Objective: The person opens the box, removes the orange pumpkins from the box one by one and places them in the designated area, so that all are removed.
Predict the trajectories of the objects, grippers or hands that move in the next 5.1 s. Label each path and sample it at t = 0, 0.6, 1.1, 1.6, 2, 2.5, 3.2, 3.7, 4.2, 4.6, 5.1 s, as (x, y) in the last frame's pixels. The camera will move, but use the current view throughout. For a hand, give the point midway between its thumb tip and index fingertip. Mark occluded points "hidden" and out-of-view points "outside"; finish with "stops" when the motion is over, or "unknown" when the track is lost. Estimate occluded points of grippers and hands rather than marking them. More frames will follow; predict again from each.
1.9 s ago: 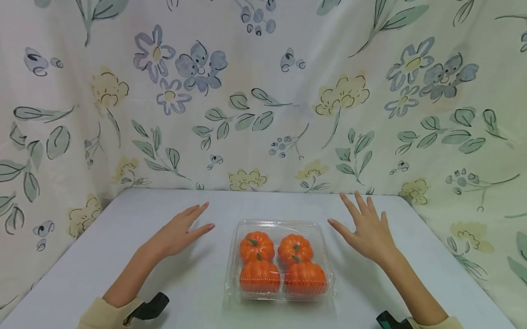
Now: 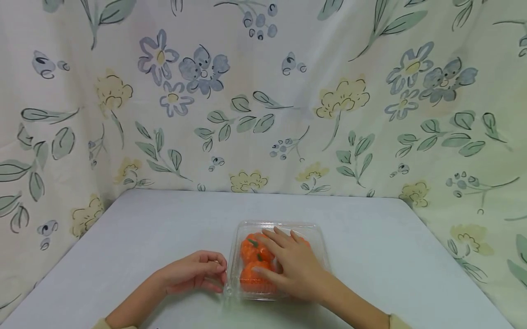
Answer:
left hand: (221, 272) (221, 286) (224, 290) (227, 278) (228, 277) (228, 281) (229, 272) (231, 257) (233, 249) stops
right hand: (253, 254) (243, 266) (244, 267) (246, 260) (246, 260) (245, 260) (246, 260) (246, 261) (246, 263) (248, 261) (267, 261)

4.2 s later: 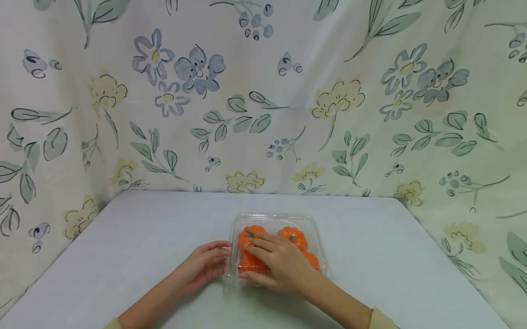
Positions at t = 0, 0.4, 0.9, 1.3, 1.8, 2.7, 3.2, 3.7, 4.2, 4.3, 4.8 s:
right hand: (243, 263) (245, 261) (264, 261) (289, 257) (318, 260) (330, 271) (331, 279) stops

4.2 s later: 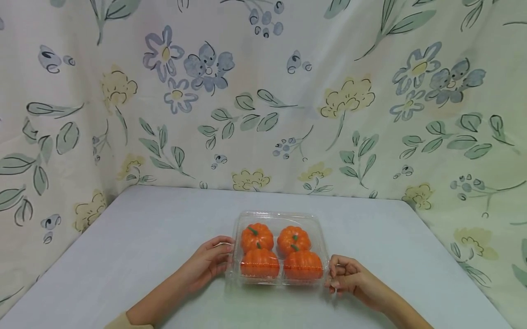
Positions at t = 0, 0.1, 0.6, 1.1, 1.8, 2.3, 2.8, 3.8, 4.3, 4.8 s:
right hand: (333, 282) (333, 281) (333, 281) (332, 280) (334, 269) (334, 254) (333, 232) (325, 200) (317, 194) (315, 197)

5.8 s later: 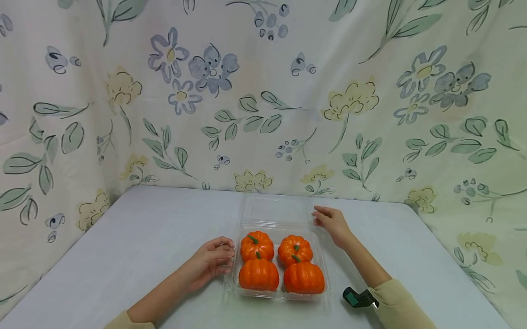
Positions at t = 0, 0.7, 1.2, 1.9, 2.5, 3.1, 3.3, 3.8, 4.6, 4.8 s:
small orange pumpkin: (295, 251) (295, 251) (295, 251) (295, 251) (295, 251) (295, 251) (295, 251) (294, 249) (297, 242) (298, 240)
right hand: (315, 213) (318, 214) (310, 227) (302, 244) (300, 250) (299, 250) (298, 251) (298, 250) (301, 245) (301, 243)

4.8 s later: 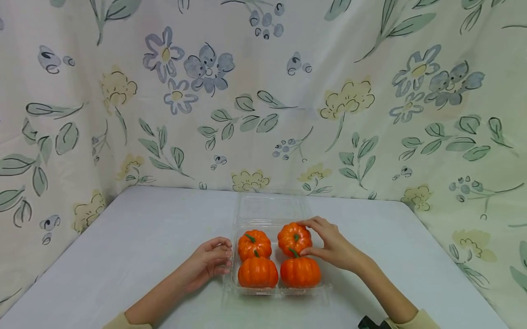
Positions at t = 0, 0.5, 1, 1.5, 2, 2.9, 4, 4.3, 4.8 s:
small orange pumpkin: (294, 239) (299, 234) (304, 231) (306, 230) (313, 222) (330, 210) (338, 216) (337, 219) (335, 220)
right hand: (298, 242) (303, 236) (309, 232) (311, 228) (318, 221) (336, 209) (343, 214) (341, 216) (339, 218)

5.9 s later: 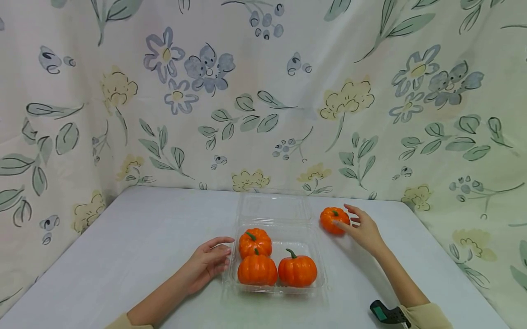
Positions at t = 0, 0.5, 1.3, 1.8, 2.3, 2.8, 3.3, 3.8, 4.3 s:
right hand: (340, 216) (341, 211) (316, 223) (304, 242) (293, 257) (291, 263) stops

